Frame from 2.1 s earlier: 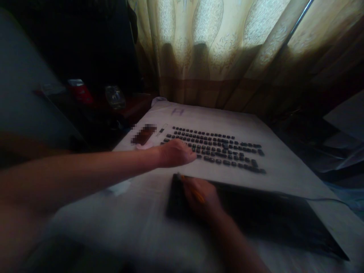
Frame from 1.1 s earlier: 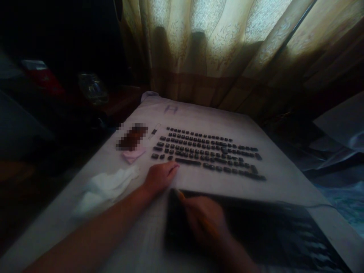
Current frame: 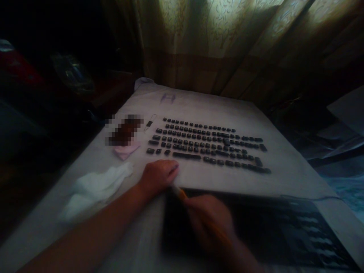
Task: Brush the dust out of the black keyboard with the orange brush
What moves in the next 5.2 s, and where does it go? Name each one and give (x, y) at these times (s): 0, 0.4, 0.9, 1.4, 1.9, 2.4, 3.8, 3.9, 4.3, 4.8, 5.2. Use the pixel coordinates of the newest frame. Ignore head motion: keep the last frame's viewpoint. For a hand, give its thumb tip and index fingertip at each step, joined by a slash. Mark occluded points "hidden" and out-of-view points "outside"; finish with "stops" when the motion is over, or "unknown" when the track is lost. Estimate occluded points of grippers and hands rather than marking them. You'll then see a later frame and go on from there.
orange brush: (200, 213) (200, 209) (204, 220) (199, 222) (200, 220) (200, 219) (207, 217) (206, 216) (206, 214) (204, 216) (209, 217)
left hand: (175, 169)/(176, 167) (174, 168)/(176, 167) (166, 157)/(167, 156) (167, 158)/(168, 157) (170, 163)/(171, 163) (178, 172)/(171, 175) stops
right hand: (192, 209)/(182, 207) (194, 205)/(183, 201) (194, 213)/(188, 217) (188, 216)/(182, 214) (191, 213)/(184, 214) (190, 214)/(183, 217) (198, 211)/(193, 216) (198, 210)/(192, 216) (199, 209)/(191, 211) (197, 211)/(190, 215) (200, 210)/(193, 212)

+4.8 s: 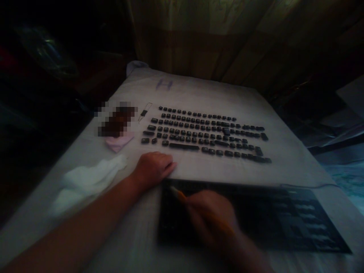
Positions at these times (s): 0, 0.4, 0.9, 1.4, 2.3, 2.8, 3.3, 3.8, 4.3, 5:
orange brush: (200, 209) (205, 211) (200, 210) (206, 212) (207, 213) (198, 209) (205, 211) (215, 208) (210, 206) (220, 203)
right hand: (193, 205)/(185, 208) (196, 204)/(188, 206) (191, 206)/(184, 208) (196, 205)/(188, 208) (195, 205)/(187, 209) (187, 205)/(182, 212) (197, 205)/(189, 208) (204, 200)/(196, 208) (200, 200)/(192, 203) (206, 199)/(201, 202)

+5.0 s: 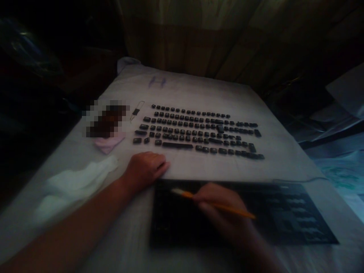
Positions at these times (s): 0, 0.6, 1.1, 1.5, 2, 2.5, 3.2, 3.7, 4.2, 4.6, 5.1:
orange brush: (212, 203) (206, 211) (208, 210) (205, 212) (211, 211) (206, 214) (208, 212) (205, 215) (223, 205) (223, 202) (216, 203)
right hand: (199, 200)/(193, 203) (191, 207)/(189, 218) (195, 206)/(192, 213) (191, 208)/(188, 215) (197, 205)/(193, 214) (192, 208)/(189, 216) (193, 205)/(191, 214) (190, 211)/(186, 217) (210, 199)/(204, 205) (209, 197)/(208, 205) (203, 197)/(202, 206)

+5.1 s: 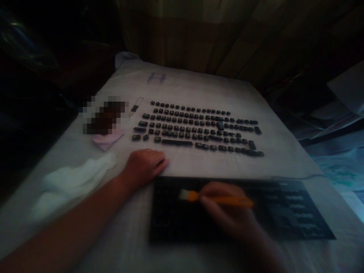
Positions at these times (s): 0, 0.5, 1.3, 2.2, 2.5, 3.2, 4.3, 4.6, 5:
orange brush: (216, 199) (215, 200) (214, 198) (214, 200) (212, 202) (215, 201) (214, 204) (214, 206) (222, 204)
right hand: (203, 194)/(201, 203) (201, 195)/(198, 203) (201, 194)/(198, 202) (200, 196)/(198, 204) (198, 198)/(196, 205) (201, 196)/(199, 204) (200, 199)/(197, 207) (200, 202)/(197, 209) (208, 199)/(203, 207)

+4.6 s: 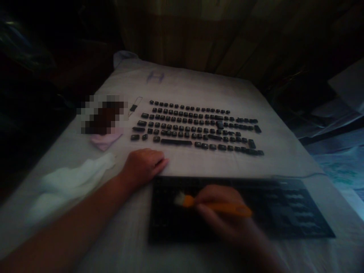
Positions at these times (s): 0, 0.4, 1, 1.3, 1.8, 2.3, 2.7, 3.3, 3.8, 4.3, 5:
orange brush: (213, 206) (221, 204) (227, 198) (223, 199) (227, 200) (223, 200) (221, 204) (222, 201) (223, 205) (224, 204) (225, 202)
right hand: (199, 202)/(196, 209) (207, 199)/(202, 206) (213, 192)/(211, 202) (209, 194)/(208, 204) (212, 195)/(211, 206) (208, 196)/(207, 206) (206, 198)/(205, 208) (207, 195)/(206, 206) (207, 198)/(207, 209) (207, 197)/(207, 209) (210, 195)/(209, 207)

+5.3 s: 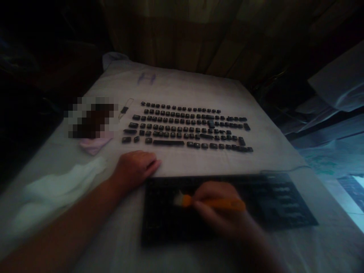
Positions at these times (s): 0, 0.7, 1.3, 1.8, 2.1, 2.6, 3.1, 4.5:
orange brush: (210, 203) (277, 175) (284, 179) (283, 179) (284, 180) (270, 184) (217, 186) (206, 205)
black keyboard base: (224, 205) (222, 205) (219, 199) (224, 204) (224, 204) (220, 209) (214, 203) (214, 203)
left hand: (159, 162)/(149, 167) (157, 161)/(148, 166) (156, 161)/(148, 165) (157, 173)/(152, 173) (155, 176)/(152, 177) (143, 174)/(145, 173) (141, 154)/(138, 166) (140, 156)/(136, 171)
right hand: (196, 197)/(195, 208) (265, 168)/(256, 162) (271, 171)/(262, 165) (272, 170)/(263, 164) (272, 171)/(265, 165) (271, 180)/(246, 169) (206, 183)/(202, 186) (196, 205)/(189, 203)

